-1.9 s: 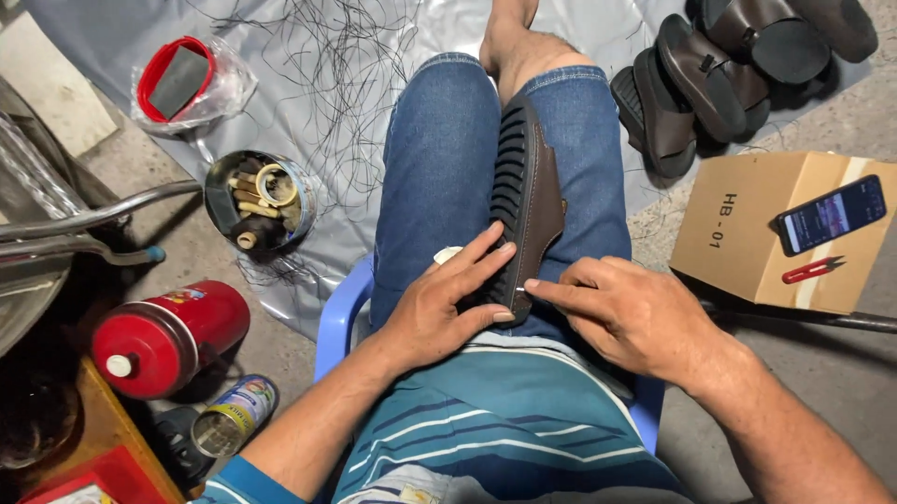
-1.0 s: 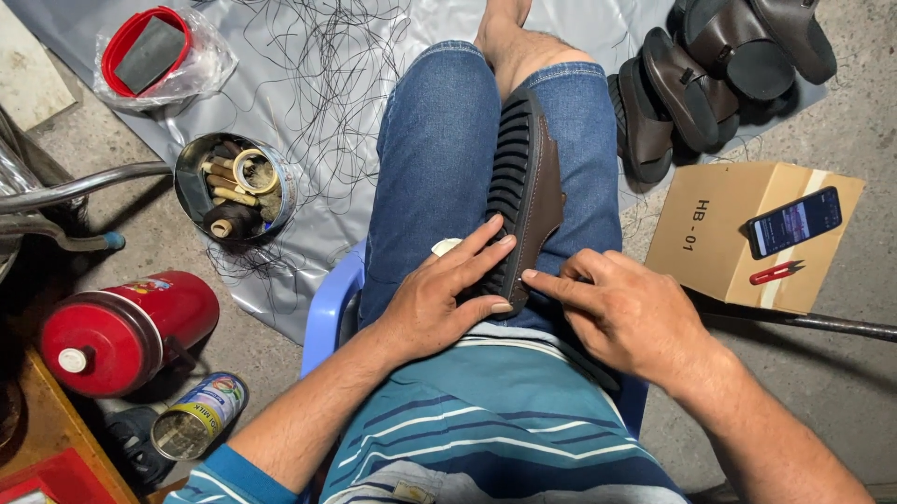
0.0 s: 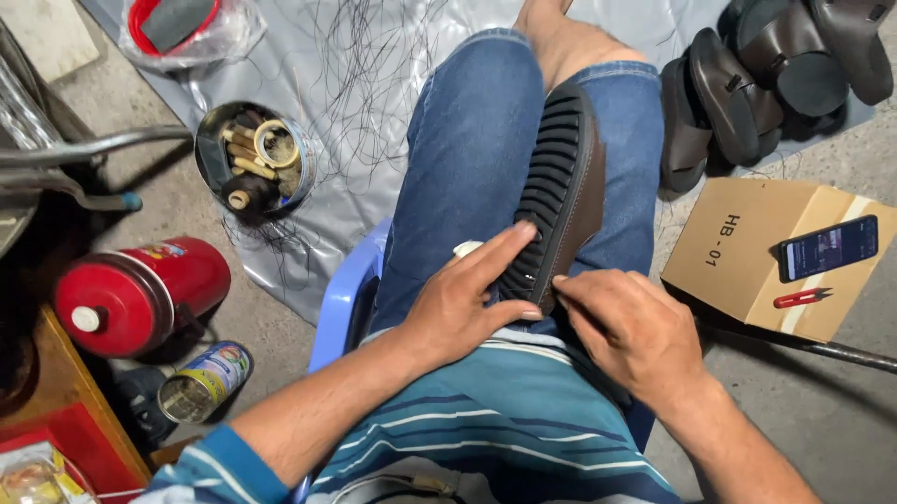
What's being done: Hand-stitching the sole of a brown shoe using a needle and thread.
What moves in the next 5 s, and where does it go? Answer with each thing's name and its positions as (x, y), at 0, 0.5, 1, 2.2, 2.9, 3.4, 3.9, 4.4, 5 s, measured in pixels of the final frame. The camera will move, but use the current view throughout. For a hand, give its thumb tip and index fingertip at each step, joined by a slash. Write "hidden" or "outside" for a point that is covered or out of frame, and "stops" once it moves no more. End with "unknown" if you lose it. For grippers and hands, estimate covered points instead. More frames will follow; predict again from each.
wooden-handled stitching awl: hidden hidden hidden (626, 288) (631, 287) (609, 313) (612, 309) (615, 304) (611, 297)
black stitching thread: hidden hidden hidden (602, 260) (578, 273) (565, 295) hidden hidden hidden
left hand: (536, 305)/(534, 234) (529, 316)/(545, 306) (512, 294)/(569, 262) (556, 287)/(562, 272) (556, 281)/(564, 271) (543, 307)/(551, 303) (533, 314)/(540, 306) (510, 298)/(523, 274) (520, 299)/(537, 264)
right hand: (570, 295)/(559, 283) (580, 300)/(568, 295) (610, 332)/(581, 287) (577, 284)/(572, 277) (590, 285)/(594, 278) (578, 311)/(576, 307) outside (583, 286)/(571, 281) (578, 272)/(571, 265)

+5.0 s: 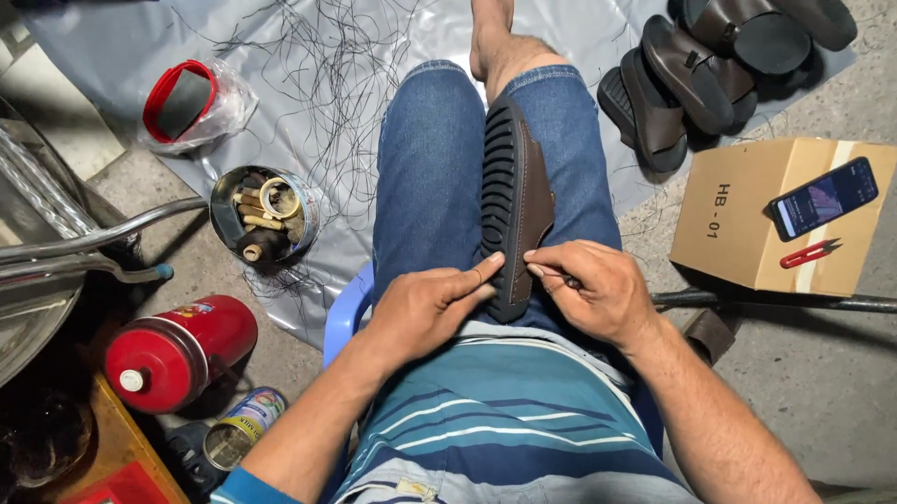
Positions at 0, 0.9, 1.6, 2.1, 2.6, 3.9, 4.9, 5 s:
brown sandal with black ribbed sole: (516, 206) (513, 201) (514, 197) (512, 188) (509, 201) (517, 185) (514, 198) (516, 203)
wooden-handled stitching awl: (568, 280) (531, 270) hidden hidden hidden hidden hidden hidden
left hand: (486, 296)/(496, 261) (500, 298)/(505, 234) (507, 297)/(510, 235) (514, 295)/(513, 228) (471, 321)/(477, 316) (530, 274)/(537, 262) (504, 303)/(511, 292) (506, 305)/(512, 293)
right hand: (534, 263)/(526, 257) (568, 286)/(527, 268) (561, 299)/(528, 265) (541, 277)/(526, 265) (537, 282)/(525, 271) (546, 284)/(542, 257) (870, 177)/(855, 198) (844, 202)/(818, 213)

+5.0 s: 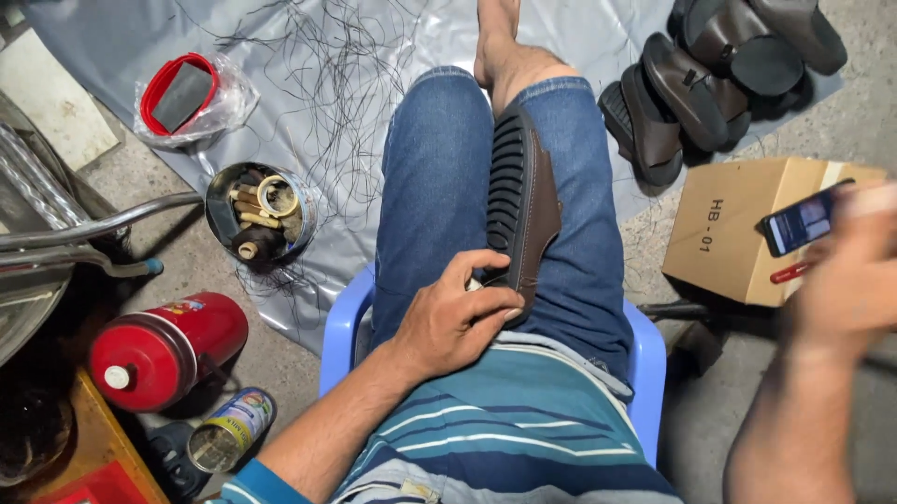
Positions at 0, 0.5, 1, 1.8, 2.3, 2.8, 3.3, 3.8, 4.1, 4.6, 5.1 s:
wooden-handled stitching awl: hidden (571, 265) (579, 267) (535, 268) hidden hidden hidden hidden hidden hidden (604, 285)
left hand: (510, 308)/(516, 296) (479, 305)/(490, 296) (500, 294)/(507, 256) (503, 294)/(509, 232) (508, 294)/(515, 232) (517, 289)/(515, 227) (500, 291)/(493, 241) (493, 296)/(504, 284) (495, 289)/(512, 253) (516, 291)/(526, 242) (516, 269)/(522, 266)
right hand: (838, 216)/(813, 225) (534, 253)/(526, 251) (542, 254)/(534, 250) (573, 279)/(533, 260) (574, 280)/(532, 260) (548, 275)/(528, 262) (543, 280)/(530, 267) (537, 284)/(523, 271) (538, 285)/(521, 271) (637, 284)/(587, 243) (562, 303)/(551, 234)

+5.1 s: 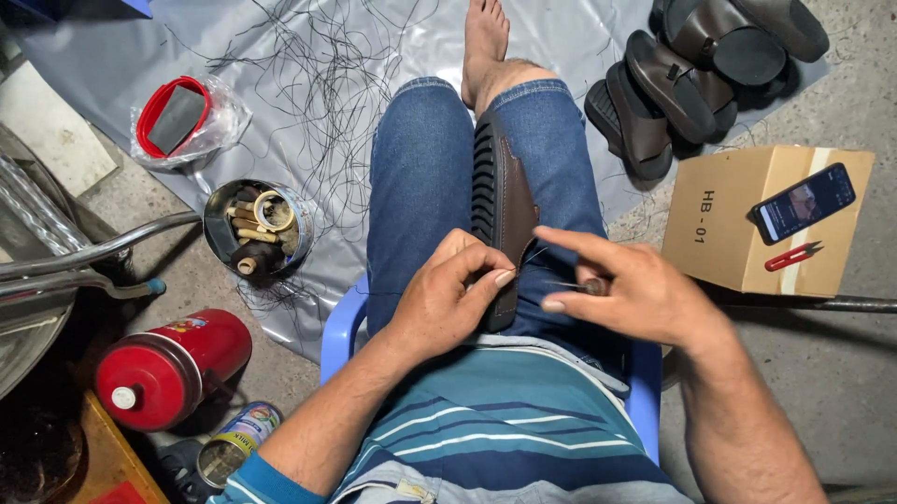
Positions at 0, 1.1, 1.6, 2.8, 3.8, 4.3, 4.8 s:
wooden-handled stitching awl: (591, 286) (610, 272) (569, 291) hidden (516, 269) (517, 274) hidden
left hand: (504, 274)/(509, 270) (479, 304)/(486, 283) (455, 302)/(463, 289) (316, 233)/(309, 242) (493, 302)/(493, 240) (497, 300)/(496, 237) (502, 306)/(490, 237)
right hand: (551, 305)/(538, 238) (588, 269)/(591, 240) (534, 290)/(529, 278) (571, 295)/(535, 258) (559, 283)/(517, 262) (547, 283)/(520, 273) (534, 286)/(519, 273)

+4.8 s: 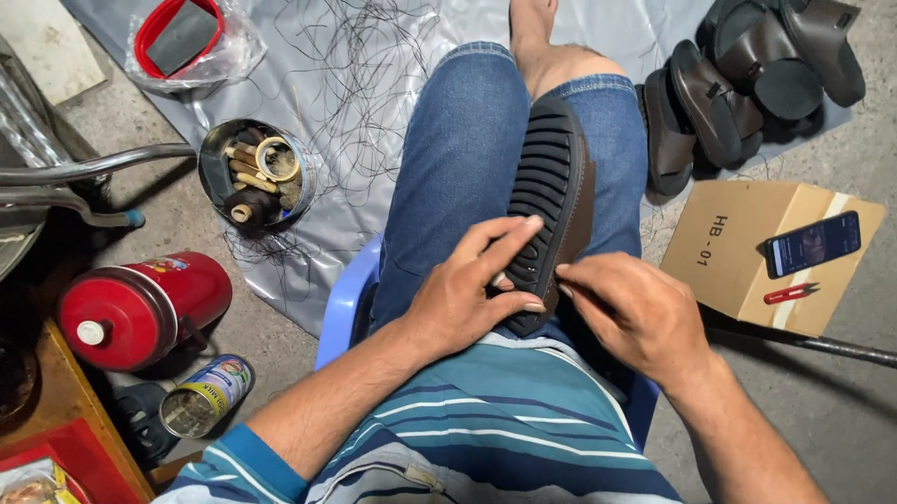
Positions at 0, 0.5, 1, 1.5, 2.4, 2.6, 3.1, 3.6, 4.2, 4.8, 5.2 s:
brown sandal with black ribbed sole: (552, 207) (545, 221) (554, 222) (565, 229) (563, 223) (563, 225) (563, 224) (566, 224) (567, 237) stops
wooden-handled stitching awl: hidden hidden hidden hidden (652, 316) (622, 290) (664, 292) (589, 322) (614, 321) (615, 303) (615, 296)
black stitching thread: hidden hidden hidden hidden (596, 293) (586, 266) hidden hidden hidden hidden hidden
left hand: (537, 304)/(539, 232) (455, 352)/(465, 344) (522, 300)/(531, 272) (550, 314)/(570, 266) (564, 296)/(573, 288) (564, 295)/(574, 285) (540, 284)/(551, 272) (536, 318)/(545, 314) (510, 306)/(523, 275) (517, 308)/(536, 266) (384, 221)/(406, 223)
right hand: (571, 288)/(559, 273) (578, 304)/(562, 300) (573, 306)/(555, 296) (668, 321)/(627, 265) (606, 332)/(616, 236) (582, 289)/(580, 266) (606, 282)/(600, 258) (564, 322)/(560, 316) (586, 307)/(579, 294) (579, 274)/(574, 274) (632, 317)/(601, 275)

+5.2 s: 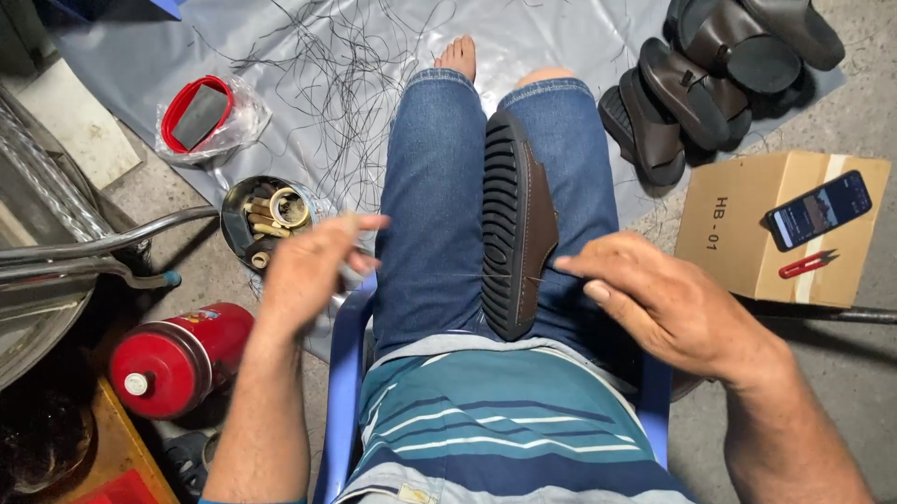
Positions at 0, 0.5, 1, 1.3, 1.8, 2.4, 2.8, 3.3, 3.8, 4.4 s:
wooden-handled stitching awl: (575, 276) (544, 271) (545, 278) hidden hidden hidden hidden hidden (631, 292) (582, 296)
left hand: (364, 237)/(387, 238) (517, 300)/(514, 227) (515, 298)/(513, 231) (516, 296)/(516, 232) (519, 295)/(514, 226) (450, 308)/(458, 301) (499, 282)/(507, 255) (504, 287)/(538, 244) (540, 276)/(547, 268) (518, 301)/(524, 296)
right hand: (593, 293)/(559, 257) (583, 284)/(538, 261) (580, 286)/(536, 261) (571, 291)/(535, 264) (545, 275)/(527, 264) (553, 278)/(539, 270) (549, 282)/(534, 271) (646, 294)/(597, 246) (594, 306)/(577, 231) (560, 295)/(567, 296)

